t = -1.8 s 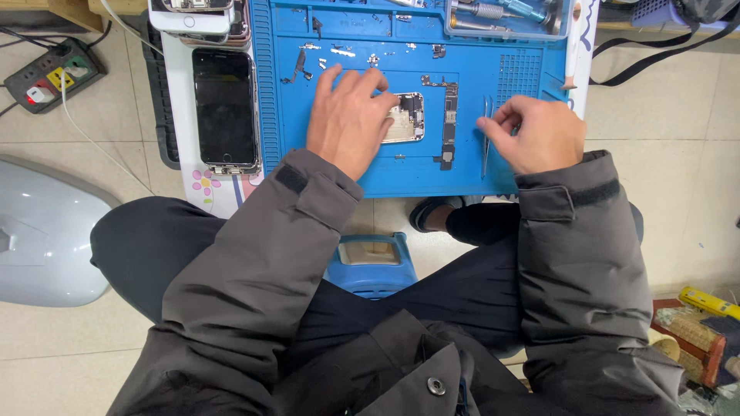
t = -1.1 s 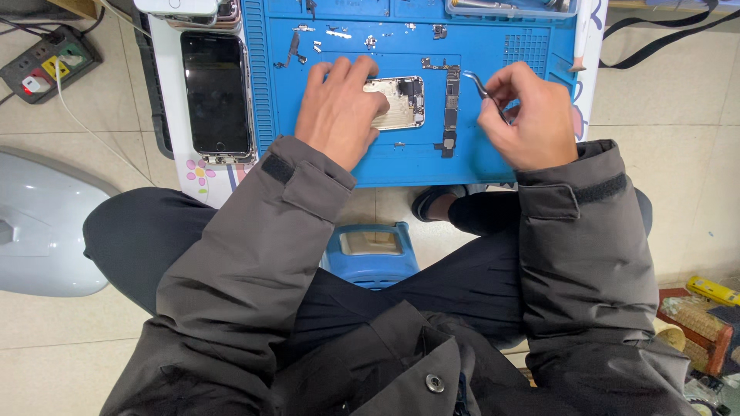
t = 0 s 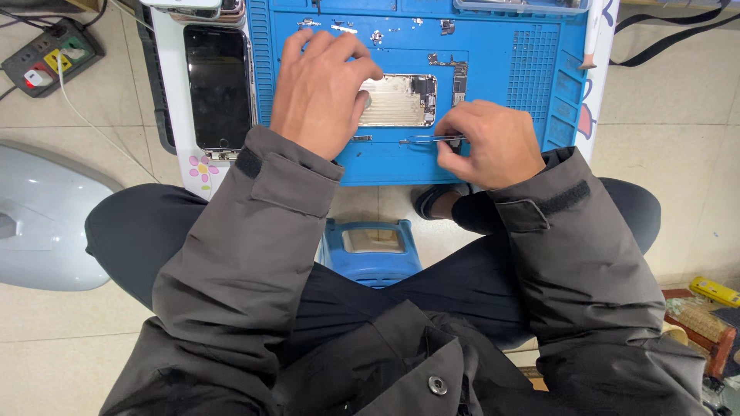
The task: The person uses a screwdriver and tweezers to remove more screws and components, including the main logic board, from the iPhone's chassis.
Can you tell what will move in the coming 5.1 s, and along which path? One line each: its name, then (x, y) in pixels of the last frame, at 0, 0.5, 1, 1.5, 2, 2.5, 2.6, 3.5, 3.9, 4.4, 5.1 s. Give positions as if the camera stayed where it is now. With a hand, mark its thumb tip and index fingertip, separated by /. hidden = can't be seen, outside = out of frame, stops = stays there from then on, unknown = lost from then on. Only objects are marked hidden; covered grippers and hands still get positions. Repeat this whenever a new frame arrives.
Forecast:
curved metal tweezers: (439, 139) (438, 136) (446, 128) (475, 105) (469, 111) (453, 92) (453, 87) (449, 89) (448, 93) (446, 99) (446, 91)
tiny metal bracket: (406, 141) (405, 135) (410, 128) (420, 101) (441, 104) (422, 89) (420, 82) (419, 93) (417, 96) (417, 100) hidden
left hand: (364, 92)/(377, 74) (377, 105)/(384, 86) (406, 124)/(404, 119) (419, 102)/(422, 106) (438, 98)/(448, 98) (411, 114)/(403, 116) (408, 116)/(403, 117) (397, 116)/(420, 102) (397, 114)/(418, 101) (396, 113)/(416, 108) (399, 112)/(419, 101)
right hand: (444, 141)/(441, 138) (442, 135)/(439, 135) (447, 125)/(442, 128) (466, 109)/(470, 100) (441, 111)/(447, 95) (437, 108)/(436, 95) (436, 104)/(437, 93) (429, 108)/(436, 95) (431, 105)/(435, 94) (434, 104)/(434, 96) (436, 101)/(435, 97)

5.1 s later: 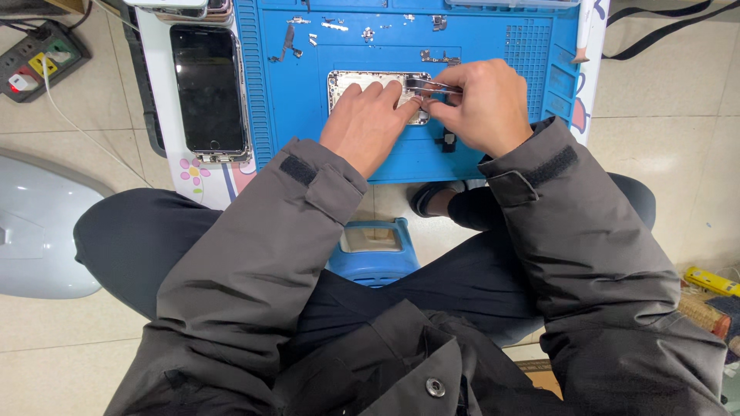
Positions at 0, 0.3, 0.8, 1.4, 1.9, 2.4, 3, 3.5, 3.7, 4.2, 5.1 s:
curved metal tweezers: (439, 88) (439, 90) (439, 89) (500, 42) (468, 128) (452, 150) (445, 149) (492, 133) (492, 139) (501, 138) (519, 141)
left hand: (392, 110)/(412, 99) (392, 110)/(412, 98) (393, 110)/(412, 97) (386, 113)/(412, 95) (395, 110)/(408, 100) (399, 115)/(401, 109) (398, 110)/(400, 107) (423, 108)/(430, 110) (429, 110)/(438, 111) (436, 108)/(446, 107) (448, 121)/(459, 120)
right hand: (430, 98)/(428, 94) (429, 99)/(435, 100) (428, 98)/(429, 93) (490, 59)/(486, 42) (453, 119)/(461, 95) (429, 145)/(425, 141) (420, 147)/(420, 142) (468, 120)/(467, 117) (466, 124)/(465, 121) (473, 124)/(476, 121) (484, 128)/(483, 127)

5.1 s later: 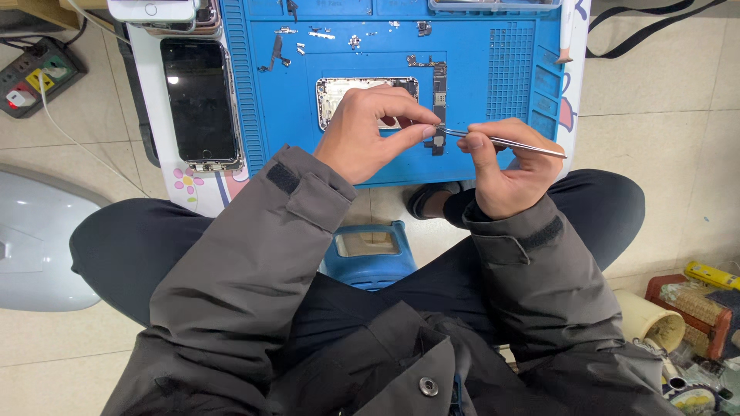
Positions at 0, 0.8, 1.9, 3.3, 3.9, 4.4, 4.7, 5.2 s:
curved metal tweezers: (501, 141) (498, 142) (491, 132) (459, 104) stops
left hand: (431, 124)/(441, 122) (430, 123)/(441, 123) (431, 126)/(426, 127) (407, 134)/(408, 108) (406, 135)/(408, 108) (406, 136)/(407, 99) stops
right hand: (466, 129)/(465, 129) (462, 129)/(463, 129) (462, 123)/(459, 126) (436, 94)/(432, 97) stops

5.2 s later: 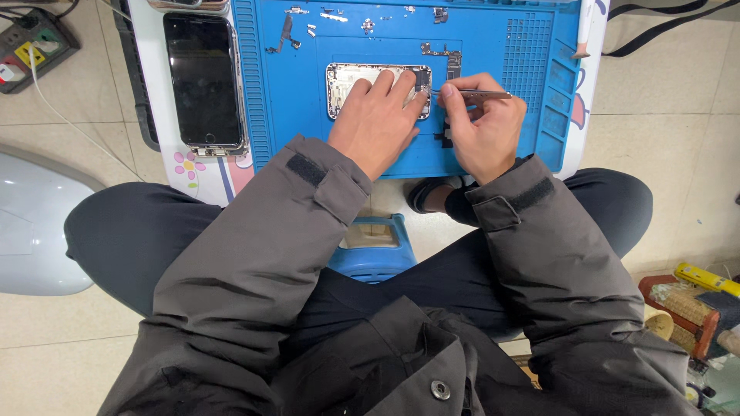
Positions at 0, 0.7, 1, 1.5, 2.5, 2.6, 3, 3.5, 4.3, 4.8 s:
curved metal tweezers: (472, 94) (470, 94) (477, 93) (483, 96) (482, 114) (481, 116) (476, 121) (475, 120) (473, 97) (472, 96)
left hand: (415, 129)/(419, 89) (416, 130)/(419, 91) (420, 131)/(421, 92) (425, 101)/(427, 87) (422, 93)/(423, 84) (421, 91)/(423, 84) (423, 92)/(425, 84) (423, 93)/(423, 85) (411, 128)/(414, 95) (414, 131)/(415, 95)
right hand: (447, 87)/(445, 90) (445, 87)/(444, 87) (453, 85)/(450, 86) (459, 90)/(453, 92) (453, 106)/(454, 97) (453, 104)/(450, 100) (447, 108)/(447, 101) (445, 109)/(444, 102) (447, 87)/(446, 87) (446, 89)/(445, 87)

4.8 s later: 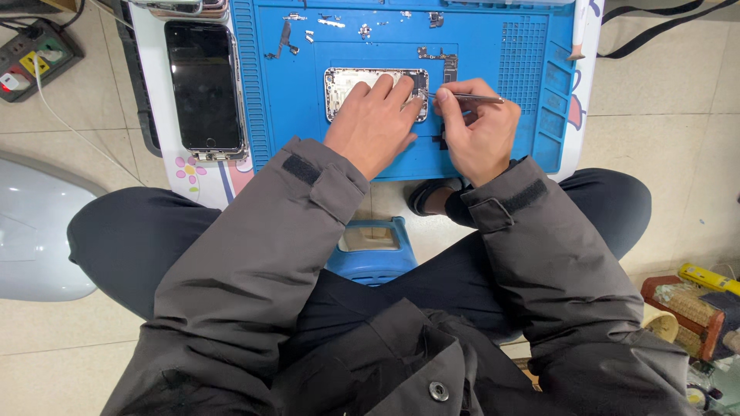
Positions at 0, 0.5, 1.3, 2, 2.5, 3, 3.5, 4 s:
curved metal tweezers: (467, 98) (466, 97) (457, 101) (518, 85) (492, 85) (500, 71) stops
right hand: (442, 92)/(441, 90) (442, 91)/(440, 92) (441, 92)/(440, 91) (507, 66)/(505, 50) (489, 99)/(482, 60) (501, 76)/(504, 33) outside outside

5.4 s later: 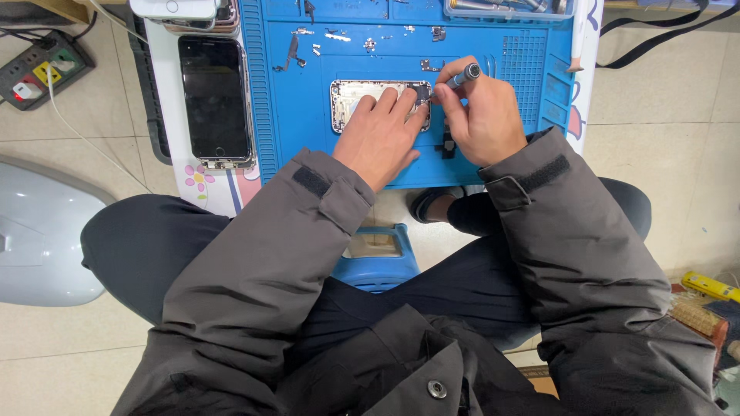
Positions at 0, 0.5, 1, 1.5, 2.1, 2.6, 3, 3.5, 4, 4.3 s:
precision screwdriver: (459, 80) (457, 79) (455, 81) (452, 82) (446, 84) (443, 84) (443, 80) (443, 87) stops
right hand: (441, 86)/(440, 82) (438, 87)/(438, 84) (435, 88)/(438, 88) (430, 85)/(443, 61) (440, 75)/(431, 67) (434, 68)/(432, 62) (431, 70)/(433, 65) (438, 70)/(437, 62) stops

